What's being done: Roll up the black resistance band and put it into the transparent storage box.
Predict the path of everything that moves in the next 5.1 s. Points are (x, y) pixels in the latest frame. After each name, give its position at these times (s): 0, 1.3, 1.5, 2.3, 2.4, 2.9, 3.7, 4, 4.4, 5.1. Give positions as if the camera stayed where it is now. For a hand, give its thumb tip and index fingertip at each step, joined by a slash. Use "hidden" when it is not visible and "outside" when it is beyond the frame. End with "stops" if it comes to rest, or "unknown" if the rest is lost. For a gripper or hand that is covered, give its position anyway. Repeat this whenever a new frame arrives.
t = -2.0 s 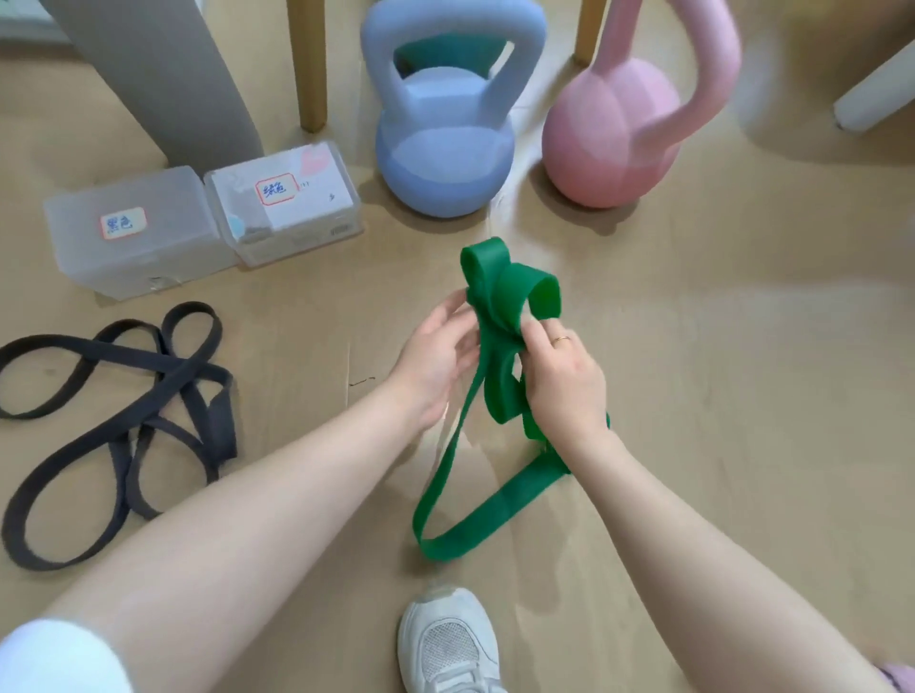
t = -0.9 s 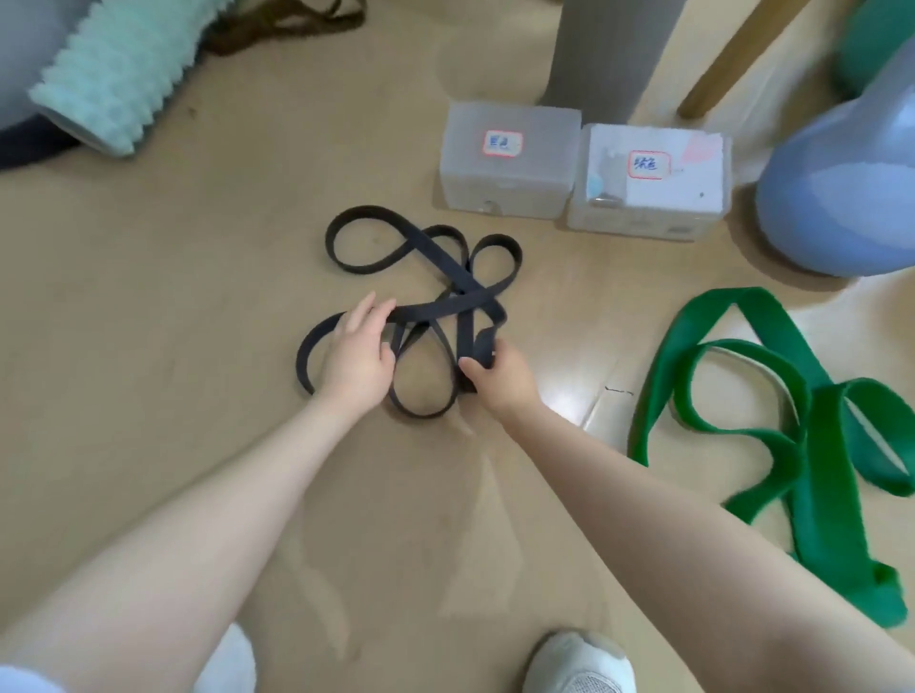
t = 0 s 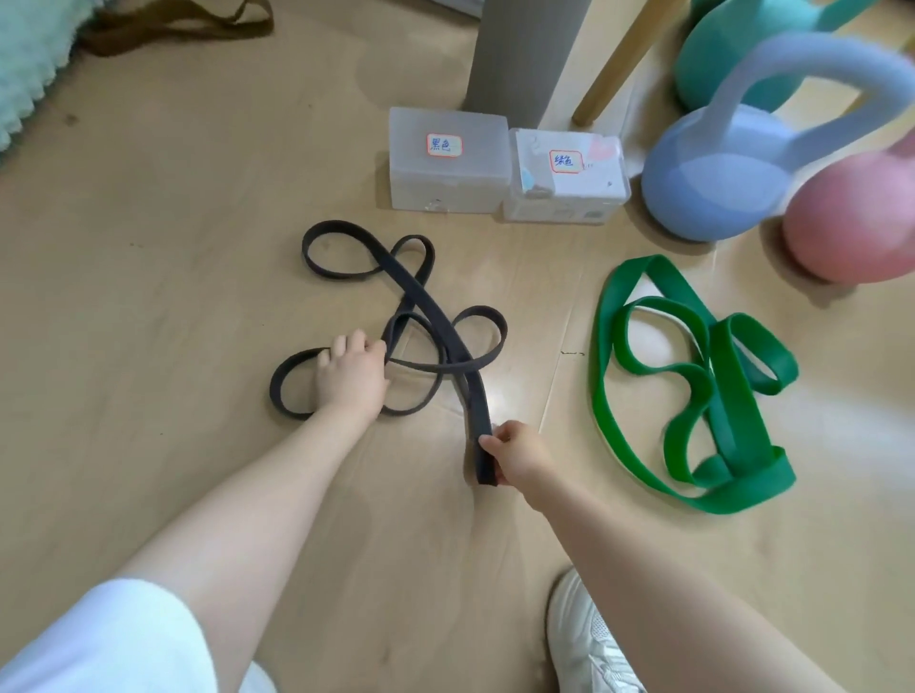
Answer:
black resistance band: (417, 336) (430, 345) (436, 346) (412, 357) (407, 353) (358, 115) hidden hidden hidden hidden
left hand: (386, 369)/(379, 345) (370, 326)/(386, 341) (392, 341)/(405, 347) (397, 358)/(382, 341) (391, 356)/(380, 342) (393, 197)/(362, 162) unknown
right hand: (480, 439)/(487, 449) (537, 358)/(529, 346) (555, 334)/(541, 321) (438, 359)/(434, 344) (421, 355)/(407, 334) (397, 213)/(356, 196) unknown

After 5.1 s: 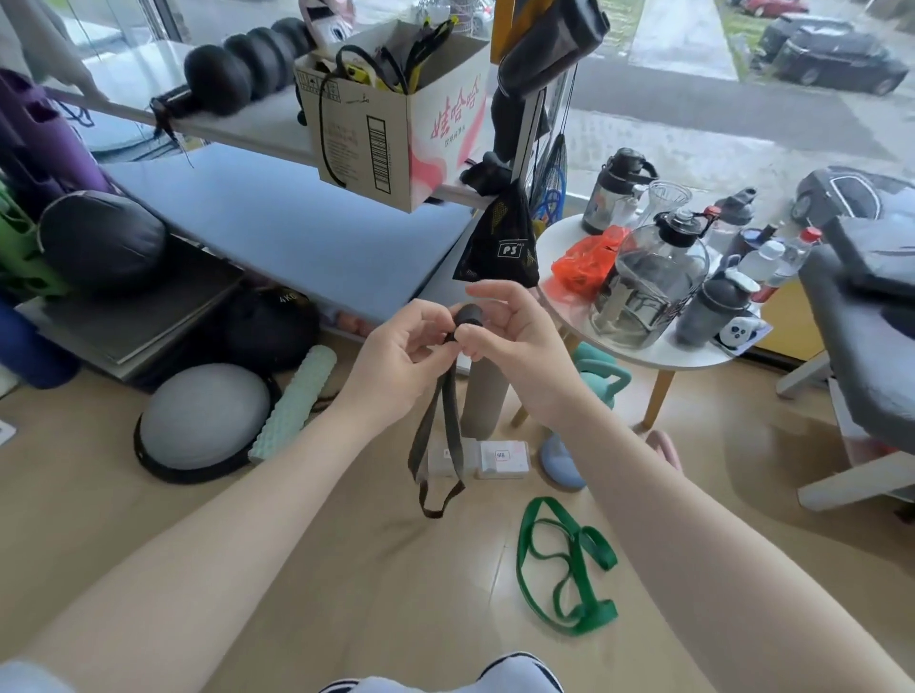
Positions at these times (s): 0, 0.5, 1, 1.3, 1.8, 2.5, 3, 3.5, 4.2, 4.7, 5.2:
black resistance band: (448, 393) (457, 403) (346, 313) (347, 237) (416, 410) (449, 557) (441, 503) (412, 540) (409, 548) (411, 552) (414, 555)
left hand: (462, 340)/(460, 331) (443, 346)/(431, 329) (357, 270)/(364, 260) (357, 200)/(362, 192) (423, 437)/(429, 423) (466, 576)/(468, 579) (438, 506)/(435, 501) (443, 577)/(438, 572) (445, 588)/(445, 585) (442, 587)/(439, 583) (445, 594)/(443, 588)
right hand: (455, 330)/(459, 296) (445, 316)/(435, 291) (369, 224)/(358, 206) (373, 153)/(362, 128) (440, 412)/(431, 404) (475, 582)/(469, 575) (457, 519)/(456, 513) (453, 590)/(449, 587) (450, 593)/(451, 591) (449, 600)/(444, 587) (454, 601)/(450, 595)

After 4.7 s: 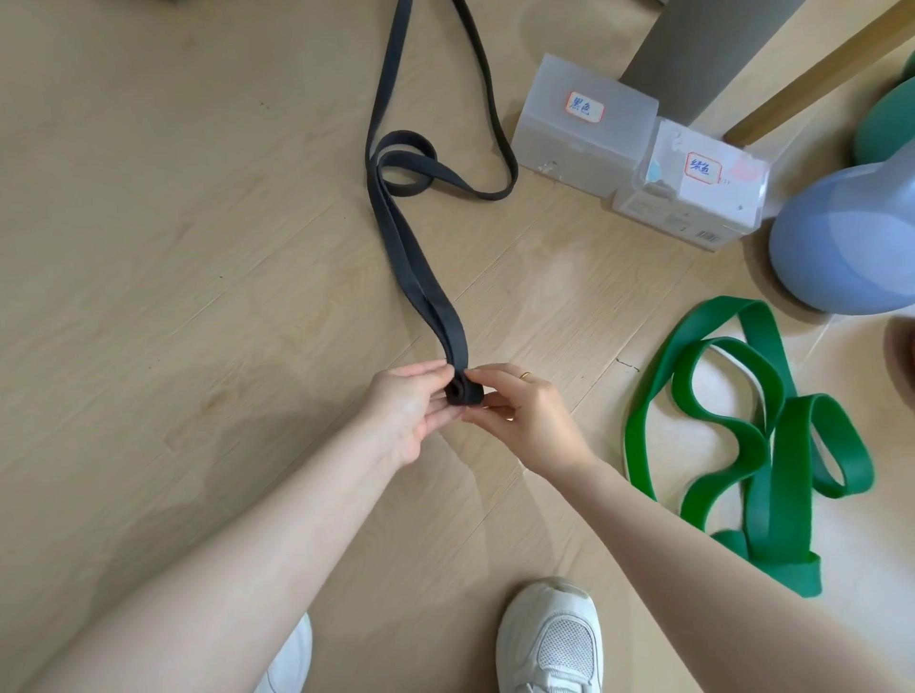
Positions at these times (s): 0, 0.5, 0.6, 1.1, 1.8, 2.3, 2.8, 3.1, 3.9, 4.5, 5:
black resistance band: (409, 264) (415, 272) (418, 278) (422, 282) (382, 221) (396, 183) (435, 267) (426, 285) (415, 289) (436, 356) (421, 357)
left hand: (457, 374)/(454, 365) (461, 392)/(459, 379) (464, 399)/(460, 386) (471, 402)/(464, 392) (373, 342)/(397, 319) (368, 290)/(387, 267) (403, 312)/(409, 286) (401, 313)/(414, 280) (396, 309)/(389, 284) (440, 379)/(421, 358) (420, 370)/(406, 354)
right hand: (464, 409)/(464, 376) (476, 415)/(473, 399) (480, 418)/(470, 403) (486, 408)/(486, 375) (412, 351)/(410, 322) (408, 284)/(418, 285) (433, 321)/(429, 299) (430, 323)/(433, 312) (413, 306)/(424, 298) (432, 368)/(431, 351) (434, 374)/(428, 345)

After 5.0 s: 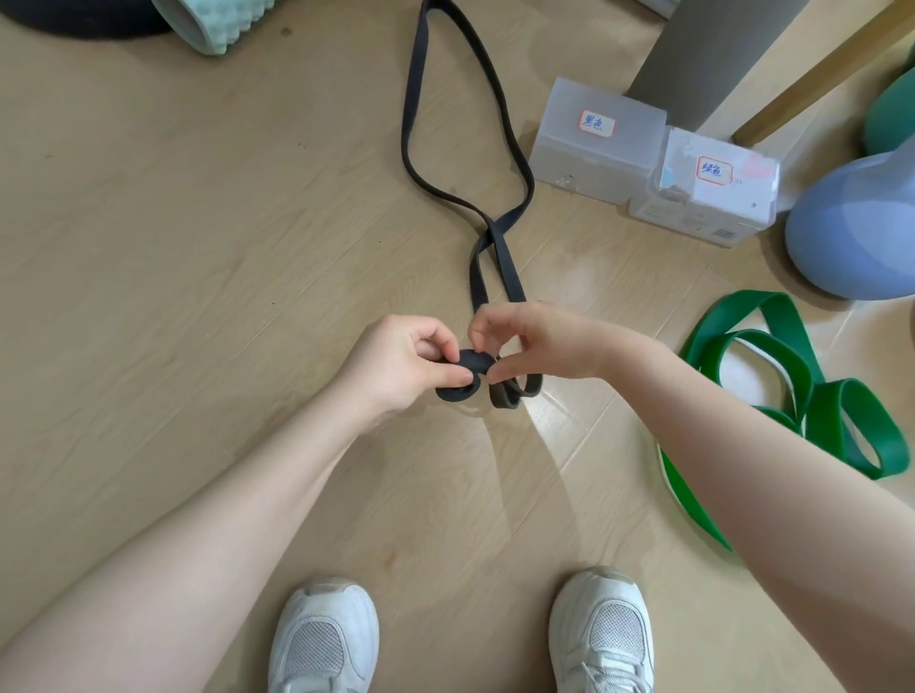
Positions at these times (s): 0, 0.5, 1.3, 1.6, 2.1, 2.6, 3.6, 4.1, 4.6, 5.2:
black resistance band: (469, 364) (457, 325) (470, 350) (460, 342) (450, 343) (475, 405) (401, 355) (426, 374) (356, 376) (386, 357)
left hand: (468, 376)/(457, 363) (448, 318)/(428, 318) (476, 362)/(474, 337) (460, 345)/(462, 334) (453, 352)/(452, 341) (477, 402)/(472, 397) (378, 368)/(382, 334) (410, 372)/(421, 352) (347, 372)/(354, 353) (375, 355)/(383, 331)
right hand: (481, 380)/(475, 353) (463, 334)/(462, 312) (479, 347)/(452, 326) (475, 342)/(481, 334) (458, 347)/(473, 336) (468, 397)/(466, 378) (497, 343)/(494, 337) (486, 408)/(487, 414) (402, 396)/(401, 379) (433, 360)/(413, 332)

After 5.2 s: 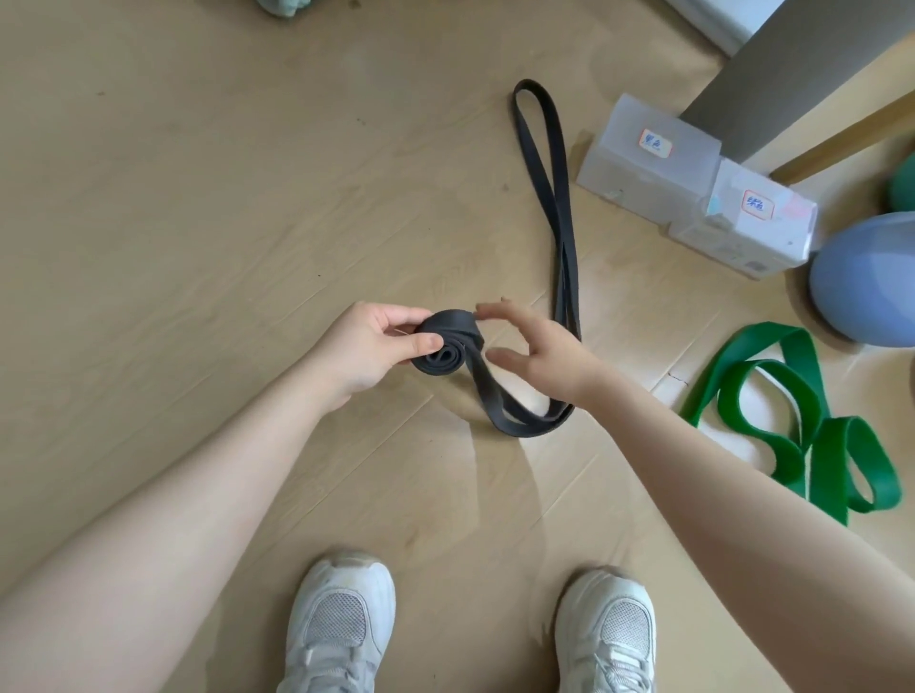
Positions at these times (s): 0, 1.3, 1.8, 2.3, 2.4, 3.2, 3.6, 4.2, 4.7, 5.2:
black resistance band: (450, 343) (542, 329) (546, 374) (526, 347) (522, 341) (510, 327) (539, 350) (536, 321) (537, 330) (544, 347)
left hand: (440, 339)/(451, 317) (532, 331)/(537, 323) (550, 383)/(551, 368) (523, 344)/(524, 326) (520, 337)/(522, 317) (509, 324)/(502, 304) (547, 347)/(545, 338) (531, 310)/(540, 298) (534, 332)/(530, 318) (542, 340)/(559, 321)
right hand: (489, 351)/(471, 321) (558, 328)/(554, 294) (543, 361)/(557, 331) (547, 344)/(559, 334) (543, 339)/(558, 332) (526, 336)/(544, 330) (556, 337)/(553, 329) (561, 325)/(568, 307) (553, 333)/(560, 311) (566, 346)/(572, 314)

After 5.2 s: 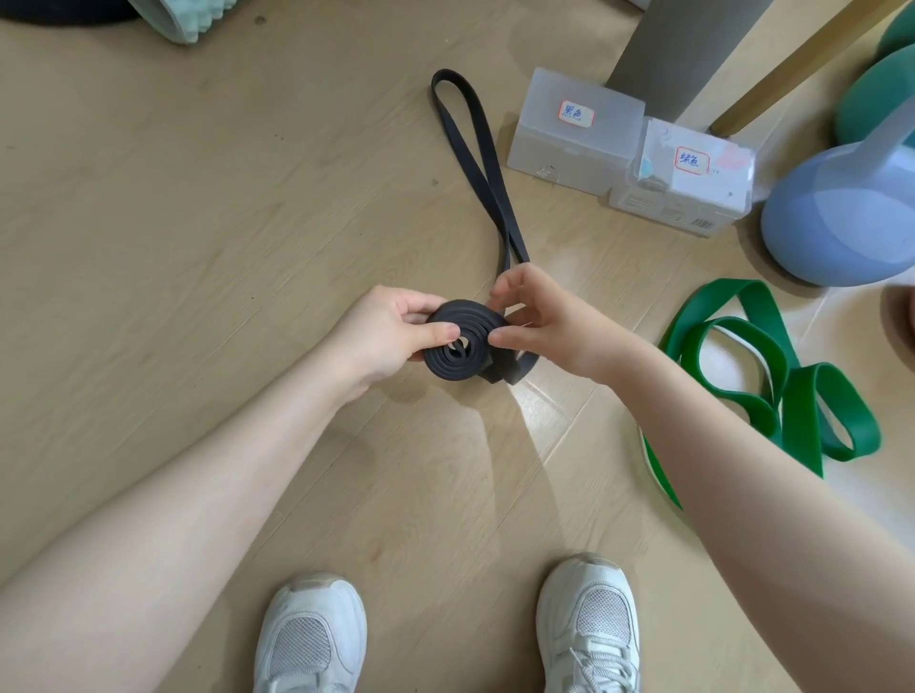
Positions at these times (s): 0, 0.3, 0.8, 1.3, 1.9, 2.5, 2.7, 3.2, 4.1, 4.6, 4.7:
black resistance band: (463, 339) (445, 336) (438, 315) (436, 324) (454, 355) (446, 376) (442, 369) (419, 349) (418, 332) (409, 332) (405, 331)
left hand: (459, 331)/(473, 310) (443, 326)/(455, 305) (422, 306)/(422, 285) (421, 315)/(428, 307) (452, 347)/(453, 328) (452, 367)/(452, 341) (447, 357)/(450, 337) (418, 334)/(421, 311) (406, 315)/(407, 293) (395, 311)/(399, 290) (389, 311)/(394, 290)
right hand: (487, 333)/(489, 300) (478, 347)/(477, 321) (455, 321)/(467, 307) (466, 317)/(472, 315) (469, 344)/(470, 327) (457, 374)/(437, 339) (453, 372)/(461, 320) (470, 355)/(464, 326) (469, 328)/(462, 324) (464, 341)/(456, 331) (458, 339)/(450, 328)

